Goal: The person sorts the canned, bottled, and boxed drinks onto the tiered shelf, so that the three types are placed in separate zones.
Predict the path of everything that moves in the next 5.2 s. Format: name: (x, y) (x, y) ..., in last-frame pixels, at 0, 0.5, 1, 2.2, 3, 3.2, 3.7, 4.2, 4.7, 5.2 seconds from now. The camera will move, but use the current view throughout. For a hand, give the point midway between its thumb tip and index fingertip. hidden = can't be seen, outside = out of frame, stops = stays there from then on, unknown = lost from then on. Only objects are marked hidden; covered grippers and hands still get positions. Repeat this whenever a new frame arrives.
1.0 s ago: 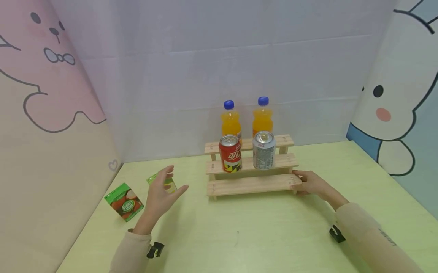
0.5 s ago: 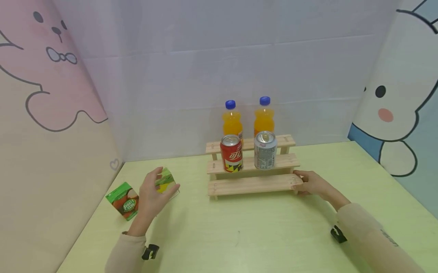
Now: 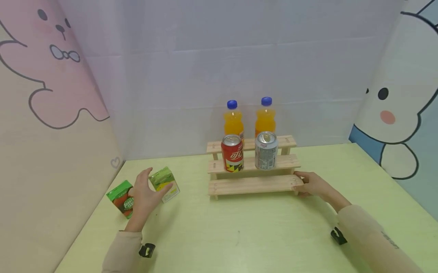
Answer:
light green and yellow juice carton: (165, 184) (166, 184) (165, 185) (167, 181) (174, 179) (177, 180) (179, 181) (186, 181) (195, 180) (206, 179)
left hand: (160, 176) (156, 176) (157, 178) (158, 175) (166, 177) (168, 177) (171, 178) (178, 178) (188, 178) (199, 177)
right hand: (292, 181) (292, 180) (292, 181) (292, 180) (292, 180) (292, 180) (295, 172) stops

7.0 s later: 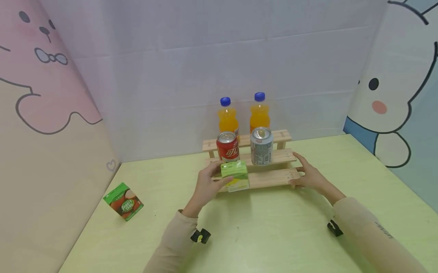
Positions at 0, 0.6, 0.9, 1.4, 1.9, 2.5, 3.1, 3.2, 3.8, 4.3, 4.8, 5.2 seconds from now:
light green and yellow juice carton: (235, 175) (247, 173) (254, 173) (262, 172) (267, 172) stops
left hand: (230, 171) (243, 169) (249, 169) (259, 167) (264, 167) (260, 162) (257, 162) (255, 163) (247, 169) (237, 176) (225, 179) (208, 176)

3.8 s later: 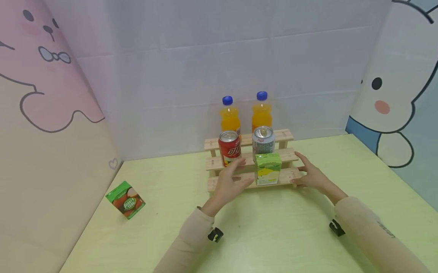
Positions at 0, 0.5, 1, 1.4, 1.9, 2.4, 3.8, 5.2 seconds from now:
left hand: (249, 168) (239, 175) (227, 178) (210, 174) (190, 171) (170, 169) (125, 176) (116, 193)

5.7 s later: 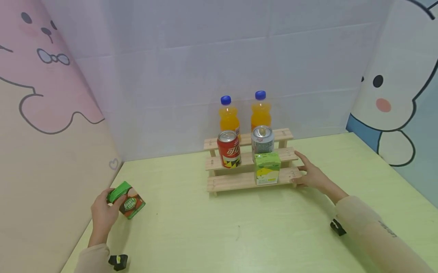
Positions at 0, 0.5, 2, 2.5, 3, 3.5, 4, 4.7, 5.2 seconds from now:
green and red juice carton: (127, 199) (130, 194) (153, 184) (160, 182) (166, 180) (174, 178) (183, 178) (196, 177) (206, 179)
left hand: (117, 193) (120, 188) (145, 179) (152, 177) (158, 176) (168, 174) (178, 175) (191, 174) (202, 176)

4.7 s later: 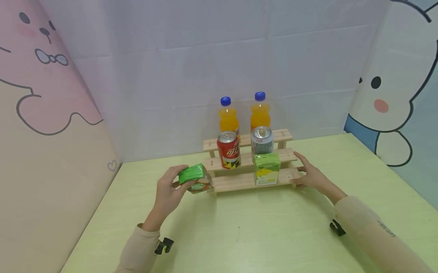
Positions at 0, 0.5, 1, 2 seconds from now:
green and red juice carton: (196, 178) (206, 180) (217, 180) (232, 175)
left hand: (191, 175) (202, 177) (215, 177) (229, 171)

